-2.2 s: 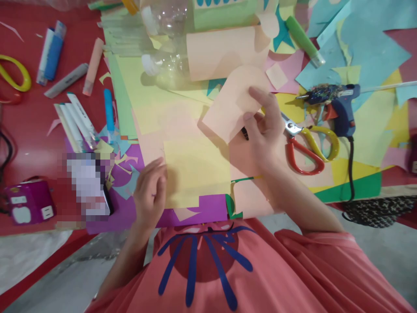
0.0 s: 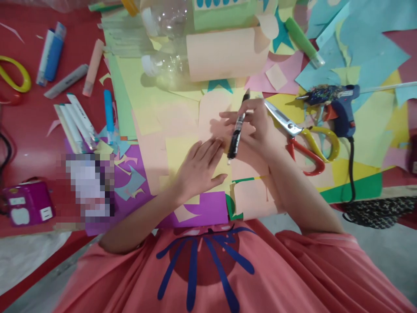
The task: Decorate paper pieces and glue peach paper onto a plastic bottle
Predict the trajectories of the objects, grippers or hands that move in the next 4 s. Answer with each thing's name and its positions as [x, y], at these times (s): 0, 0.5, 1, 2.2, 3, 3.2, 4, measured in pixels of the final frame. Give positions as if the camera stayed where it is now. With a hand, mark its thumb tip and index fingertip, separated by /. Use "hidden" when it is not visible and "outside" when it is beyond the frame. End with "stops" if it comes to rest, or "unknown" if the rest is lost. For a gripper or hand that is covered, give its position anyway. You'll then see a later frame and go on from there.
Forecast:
black pen: [238, 127] hidden hidden [253, 115] [230, 138] [228, 138] [241, 135]

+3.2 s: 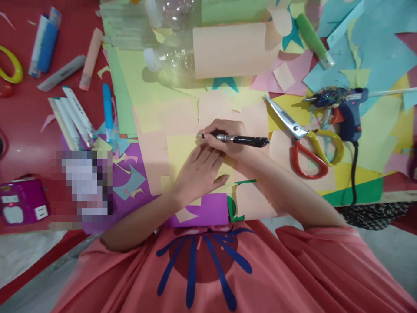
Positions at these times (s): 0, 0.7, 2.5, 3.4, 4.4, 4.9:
peach arch-shaped paper piece: [216, 116] [214, 117] [177, 107] stops
black pen: [233, 139] [246, 137] hidden [253, 115] stops
notched pale yellow paper sheet: [198, 165] [198, 165] [225, 124] [227, 152] [221, 173] [218, 176]
left hand: [227, 172]/[223, 151] [227, 172]/[226, 146] [188, 135]/[187, 142] [206, 152]/[207, 160] [203, 144]/[201, 139] [200, 145]/[197, 136]
right hand: [203, 139]/[205, 143] [217, 127]/[211, 121] [257, 115]/[275, 90] [221, 166]/[211, 127] [197, 150]/[206, 144] [195, 147]/[213, 145]

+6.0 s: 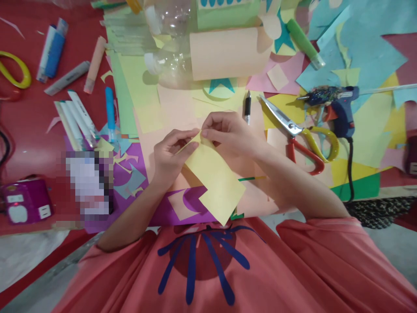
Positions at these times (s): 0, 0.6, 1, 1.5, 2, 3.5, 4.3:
notched pale yellow paper sheet: [214, 177] [217, 175] [224, 180] [212, 154] [211, 147] [214, 144] [234, 148]
left hand: [199, 143]/[198, 135] [197, 141]/[193, 133] [201, 146]/[197, 149] [173, 125]/[166, 138] [170, 124]/[166, 135] [184, 128]/[183, 137] [199, 140]/[197, 148]
right hand: [200, 135]/[206, 139] [199, 136]/[208, 142] [201, 151]/[208, 157] [224, 134]/[231, 140] [234, 138]/[233, 134] [237, 128]/[243, 132] [257, 120]/[277, 126]

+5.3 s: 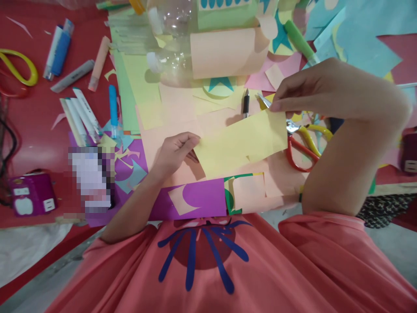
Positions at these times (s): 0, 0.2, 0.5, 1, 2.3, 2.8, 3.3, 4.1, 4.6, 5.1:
notched pale yellow paper sheet: [240, 142] [239, 136] [222, 67] [214, 101] [183, 107] [178, 105] [171, 101] [181, 102] stops
scissors with red and yellow handles: [298, 133] [298, 133] [298, 133] [298, 133] [298, 133] [296, 133] [309, 164] [252, 183] [250, 182] [247, 180]
left hand: [205, 138]/[199, 146] [200, 134]/[194, 143] [174, 121]/[175, 124] [203, 146]/[199, 119] [184, 129]/[186, 126] [178, 131]/[176, 132] [174, 133]/[172, 131] [178, 134]/[176, 132] stops
right hand: [263, 111]/[282, 117] [262, 85]/[289, 103] [237, 93]/[235, 119] [213, 130]/[215, 130] [290, 134]/[287, 128] [293, 151]/[298, 126] [290, 171]/[289, 159] [253, 190]/[244, 190] unknown

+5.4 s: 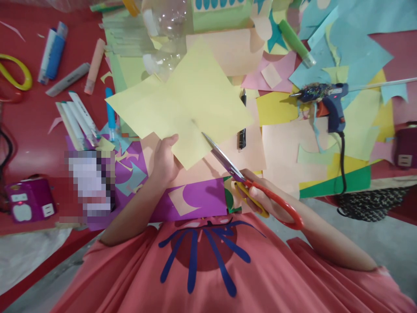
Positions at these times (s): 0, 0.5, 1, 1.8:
notched pale yellow paper sheet: [180, 106] [179, 106] [181, 107] [189, 112]
left hand: [178, 134]/[179, 131] [176, 134]/[175, 131] [175, 136]/[177, 135] [186, 144]/[187, 144]
right hand: [246, 188]/[238, 189] [241, 191]/[239, 190] [246, 197]/[235, 190] [242, 195]/[234, 188]

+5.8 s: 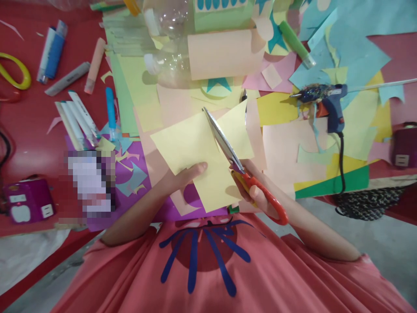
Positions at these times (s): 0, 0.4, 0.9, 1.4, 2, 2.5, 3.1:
notched pale yellow paper sheet: hidden hidden [152, 103] [164, 106] stops
small pale yellow paper rectangle: hidden hidden [229, 141] [229, 141] [237, 143] [219, 167] [209, 169]
scissors with red and yellow handles: [242, 169] [238, 167] [293, 149] [298, 145] stops
right hand: [249, 189]/[230, 175] [235, 183]/[226, 170] [278, 158]/[287, 147] [298, 151]/[297, 144] [249, 156]/[254, 165] [233, 186]/[240, 193] [292, 165]/[304, 138]

